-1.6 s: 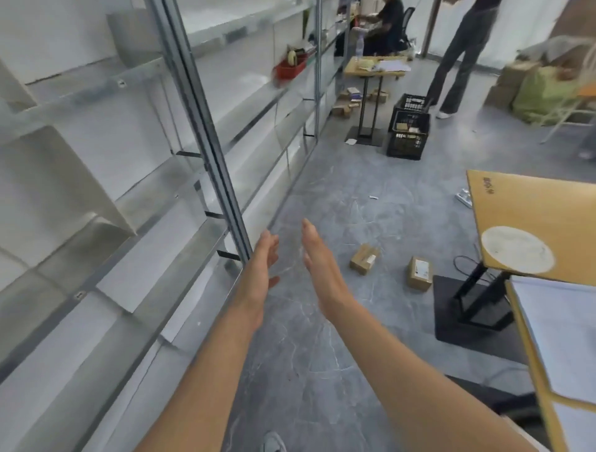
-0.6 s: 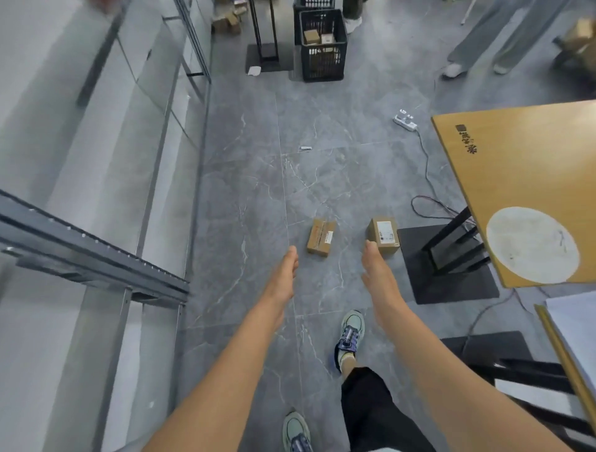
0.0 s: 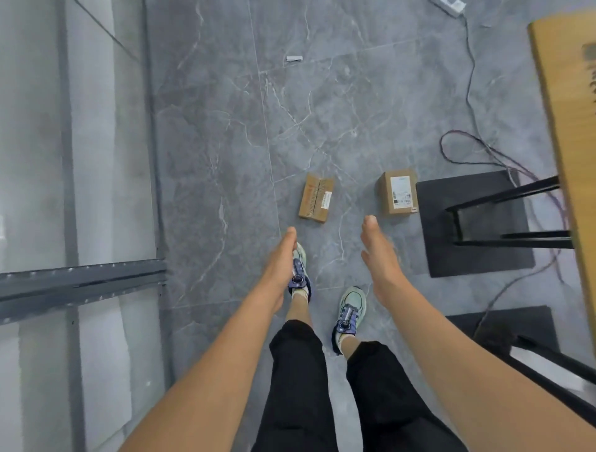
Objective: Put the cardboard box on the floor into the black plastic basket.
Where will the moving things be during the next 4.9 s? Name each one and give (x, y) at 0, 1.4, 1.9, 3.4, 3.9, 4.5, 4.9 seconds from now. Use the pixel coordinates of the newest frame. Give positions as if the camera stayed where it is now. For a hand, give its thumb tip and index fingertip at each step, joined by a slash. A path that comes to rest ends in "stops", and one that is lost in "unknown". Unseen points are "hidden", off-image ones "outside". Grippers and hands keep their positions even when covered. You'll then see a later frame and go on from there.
taped cardboard box with small barcode label: (317, 199) (318, 197) (288, 123) hidden hidden hidden outside
left hand: (294, 230)/(297, 238) (305, 188)/(311, 195) (265, 122)/(280, 125) unknown
right hand: (368, 216)/(365, 219) (331, 189)/(322, 196) (306, 111)/(294, 118) unknown

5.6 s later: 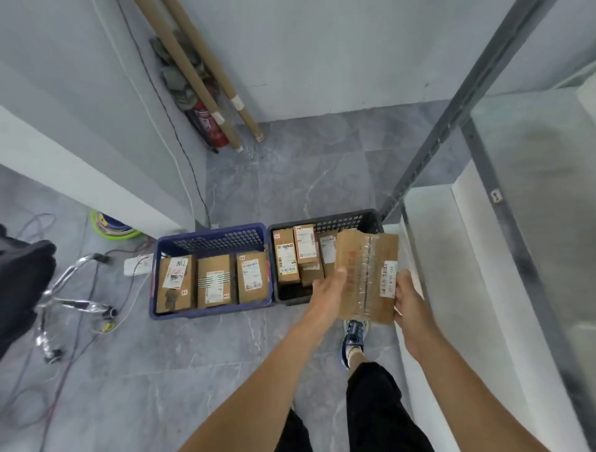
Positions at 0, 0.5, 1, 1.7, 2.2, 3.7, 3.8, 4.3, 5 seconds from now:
taped cardboard box with small barcode label: (367, 277) (352, 237) (335, 238) (331, 238) (332, 213) hidden hidden hidden hidden
left hand: (349, 262)/(354, 276) (341, 228)/(349, 246) (332, 233)/(337, 241) (334, 234)/(333, 244) (321, 185)/(324, 197) unknown
right hand: (403, 273)/(379, 274) (371, 235)/(359, 243) (351, 236)/(342, 241) (344, 235)/(338, 241) (353, 192)/(344, 193) unknown

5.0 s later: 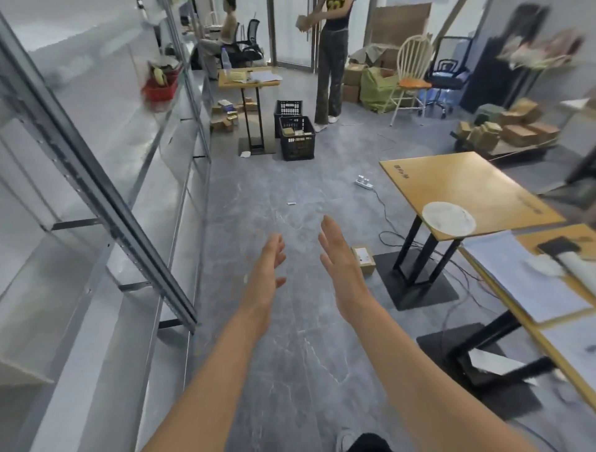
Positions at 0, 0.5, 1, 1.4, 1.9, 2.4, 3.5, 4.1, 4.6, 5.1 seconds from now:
cardboard box with large white label: (363, 260) (363, 260) (363, 260) (363, 260) (363, 260) (363, 259) (332, 197) (289, 129) (252, 131) (249, 242)
left hand: (274, 233)/(281, 232) (343, 197)/(343, 207) (353, 183)/(352, 195) (346, 181)/(345, 193) (344, 218)/(344, 228) (353, 245)/(354, 251) (321, 184)/(327, 182) (283, 115)/(286, 113) (260, 116)/(259, 113) (290, 225)/(263, 236)
right hand: (327, 223)/(323, 213) (385, 197)/(380, 201) (390, 176)/(386, 190) (380, 180)/(376, 192) (371, 220)/(370, 229) (372, 244)/(371, 251) (343, 180)/(335, 186) (304, 108)/(293, 114) (266, 103)/(253, 113) (258, 182)/(251, 213)

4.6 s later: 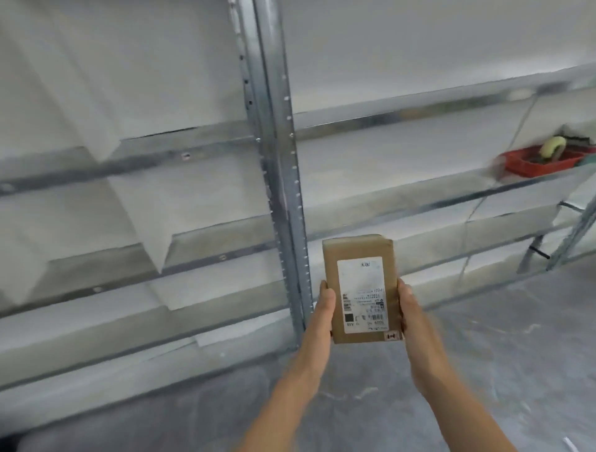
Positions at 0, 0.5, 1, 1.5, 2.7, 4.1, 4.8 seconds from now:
cardboard box with large white label: (361, 290) (87, 359) outside outside outside outside outside
left hand: (330, 288)/(352, 284) outside/(50, 367) outside outside outside outside outside
right hand: (407, 283)/(376, 275) (99, 334)/(82, 342) outside outside outside outside outside

